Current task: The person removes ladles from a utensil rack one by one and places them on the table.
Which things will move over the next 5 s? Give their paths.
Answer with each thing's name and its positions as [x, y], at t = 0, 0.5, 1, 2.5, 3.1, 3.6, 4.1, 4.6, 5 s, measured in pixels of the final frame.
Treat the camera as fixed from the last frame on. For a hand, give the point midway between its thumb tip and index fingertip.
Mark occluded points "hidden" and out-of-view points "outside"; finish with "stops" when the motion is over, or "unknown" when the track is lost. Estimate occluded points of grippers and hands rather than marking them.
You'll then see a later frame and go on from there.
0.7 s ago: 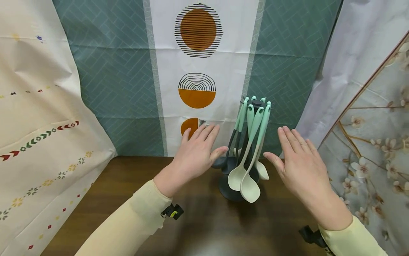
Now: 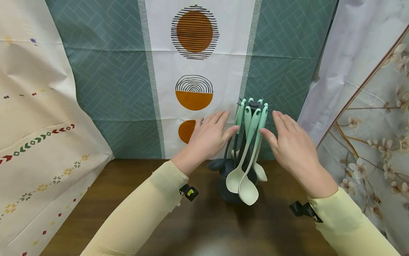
utensil rack with hanging cream ladles: [246, 152] [246, 152] [246, 151] [248, 158] [249, 163] stops
dark gray ladle with mint handle: [229, 141] [229, 141] [229, 141] [228, 149] [228, 156] [232, 149] stops
dark gray ladle with mint handle: [235, 146] [235, 146] [235, 146] [237, 152] [237, 156] stops
left hand: [232, 119] [240, 109] [243, 106] [244, 113] [245, 116] [245, 121] [236, 134] [231, 146] [231, 154]
right hand: [266, 122] [264, 113] [263, 111] [265, 115] [267, 118] [276, 119] [270, 118] [259, 121] [256, 124]

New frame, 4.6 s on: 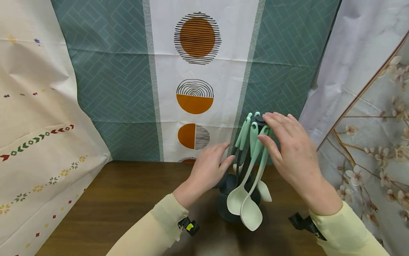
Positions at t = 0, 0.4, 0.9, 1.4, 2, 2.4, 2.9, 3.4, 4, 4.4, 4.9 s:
dark gray ladle with mint handle: [234, 151] [234, 151] [234, 151] [234, 151] [232, 152] [230, 151] [229, 151] [227, 150] [221, 149] [213, 153] [196, 165]
left hand: [230, 151] [230, 159] [228, 164] [229, 168] [228, 172] [227, 172] [225, 170] [222, 170] [219, 168] [211, 173] [196, 181]

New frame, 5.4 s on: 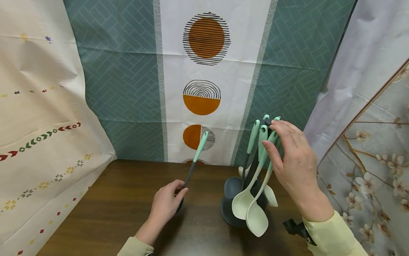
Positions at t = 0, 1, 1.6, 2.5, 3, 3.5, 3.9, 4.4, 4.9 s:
dark gray ladle with mint handle: [190, 175] [152, 180] [137, 181] [117, 186] [110, 190] [105, 194] [101, 196] [101, 198] [100, 200]
left hand: [185, 189] [146, 194] [131, 195] [110, 199] [104, 205] [98, 210] [94, 213] [90, 214] [91, 213]

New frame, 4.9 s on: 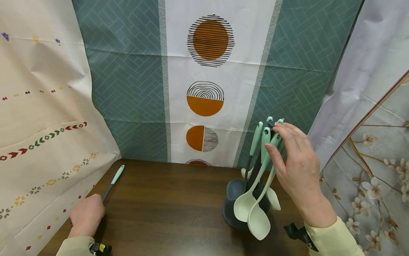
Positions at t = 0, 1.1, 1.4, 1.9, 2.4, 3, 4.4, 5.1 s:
left hand: [95, 211] [95, 211] [93, 212] [92, 211] [96, 210] [114, 189] [166, 174] [188, 174]

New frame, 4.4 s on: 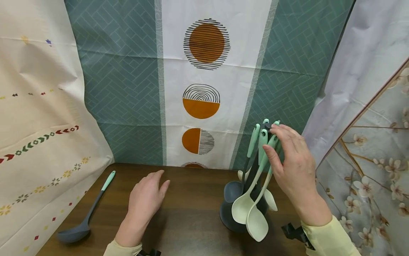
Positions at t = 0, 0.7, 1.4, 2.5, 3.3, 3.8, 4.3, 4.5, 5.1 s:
left hand: [163, 178] [186, 177] [204, 177] [231, 177] [241, 179] stops

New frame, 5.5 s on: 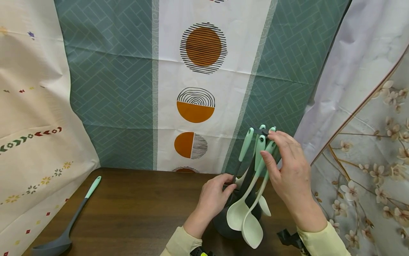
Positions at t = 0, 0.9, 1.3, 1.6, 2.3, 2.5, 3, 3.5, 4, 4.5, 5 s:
dark gray ladle with mint handle: [236, 172] [232, 171] [230, 170] [225, 171] [215, 170] [212, 170] [202, 171] [191, 172] [182, 174] [169, 178] [163, 183]
left hand: [233, 184] [230, 182] [229, 183] [224, 183] [214, 184] [210, 183] [200, 185] [188, 187] [177, 190] [165, 194] [156, 198]

